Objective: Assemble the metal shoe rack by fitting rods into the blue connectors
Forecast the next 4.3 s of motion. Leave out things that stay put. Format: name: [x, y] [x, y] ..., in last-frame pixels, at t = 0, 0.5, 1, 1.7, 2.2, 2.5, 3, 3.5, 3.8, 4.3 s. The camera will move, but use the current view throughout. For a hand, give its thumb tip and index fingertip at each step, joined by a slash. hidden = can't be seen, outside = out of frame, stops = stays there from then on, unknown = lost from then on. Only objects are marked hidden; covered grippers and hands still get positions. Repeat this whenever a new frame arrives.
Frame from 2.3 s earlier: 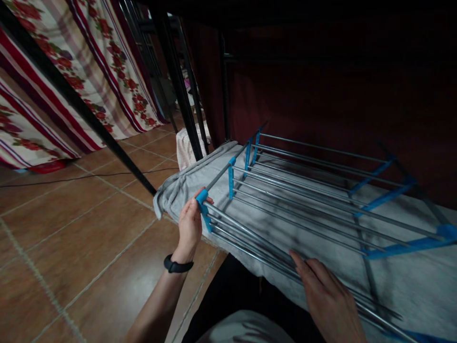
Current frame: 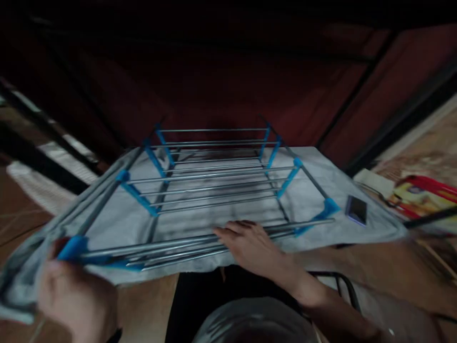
long metal rod: [218, 238] [204, 230] [215, 225] [218, 226] stops

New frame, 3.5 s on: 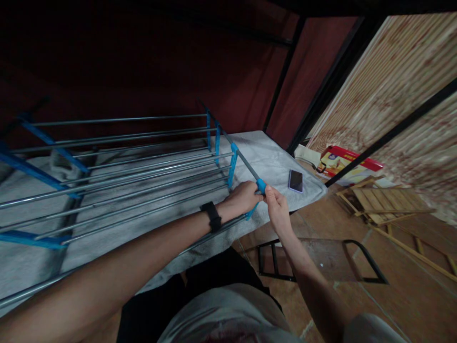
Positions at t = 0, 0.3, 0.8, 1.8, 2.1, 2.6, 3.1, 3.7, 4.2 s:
metal shoe rack with blue connectors: [149, 186] [149, 185] [146, 186] [141, 198] [139, 202] [138, 204] [136, 198] [144, 189] [145, 187]
left hand: [263, 198]/[260, 200] [263, 200]/[261, 200] [263, 201]/[259, 202] [232, 215]/[235, 217] [234, 215]/[236, 216] [233, 216]/[235, 215] [194, 257]/[214, 247] [221, 227]/[225, 215] [237, 220]/[239, 213]

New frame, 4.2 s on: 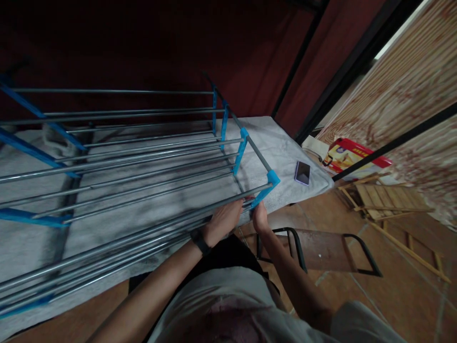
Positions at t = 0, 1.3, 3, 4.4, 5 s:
left hand: [242, 210]/[245, 202] [240, 208]/[247, 203] [246, 208]/[251, 202] [248, 194]/[258, 184] [247, 195]/[260, 187]
right hand: [259, 199]/[249, 198] [265, 197]/[256, 196] [267, 199]/[262, 192] [263, 187]/[259, 182] [263, 187]/[258, 183]

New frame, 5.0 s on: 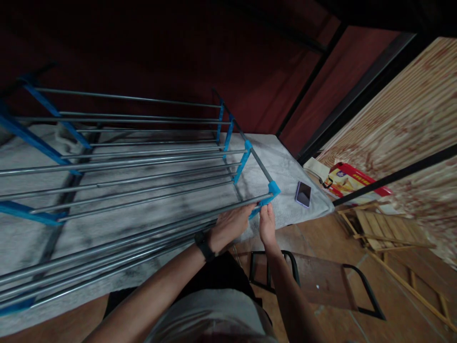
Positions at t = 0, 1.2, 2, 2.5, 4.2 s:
left hand: [248, 213]/[262, 206] [249, 214]/[260, 204] [251, 209]/[253, 207] [254, 215]/[257, 218] [224, 236]/[234, 223]

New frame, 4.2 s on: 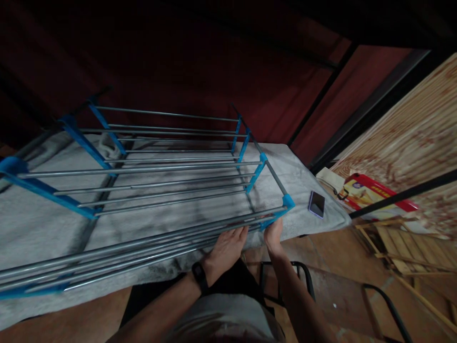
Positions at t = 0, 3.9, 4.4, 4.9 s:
metal shoe rack with blue connectors: [173, 179] [188, 191] [192, 190] [177, 184]
left hand: [239, 240]/[248, 227] [228, 245]/[234, 238] [242, 242]/[245, 239] [257, 233]/[262, 227]
right hand: [276, 212]/[268, 212] [275, 228]/[274, 232] [272, 223]/[274, 214] [275, 217]/[272, 218]

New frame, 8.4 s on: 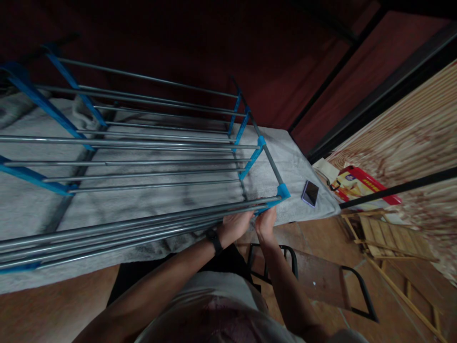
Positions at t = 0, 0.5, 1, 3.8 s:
left hand: [254, 216]/[257, 212] [254, 218]/[258, 214] [254, 215]/[256, 211] [228, 188]/[232, 183]

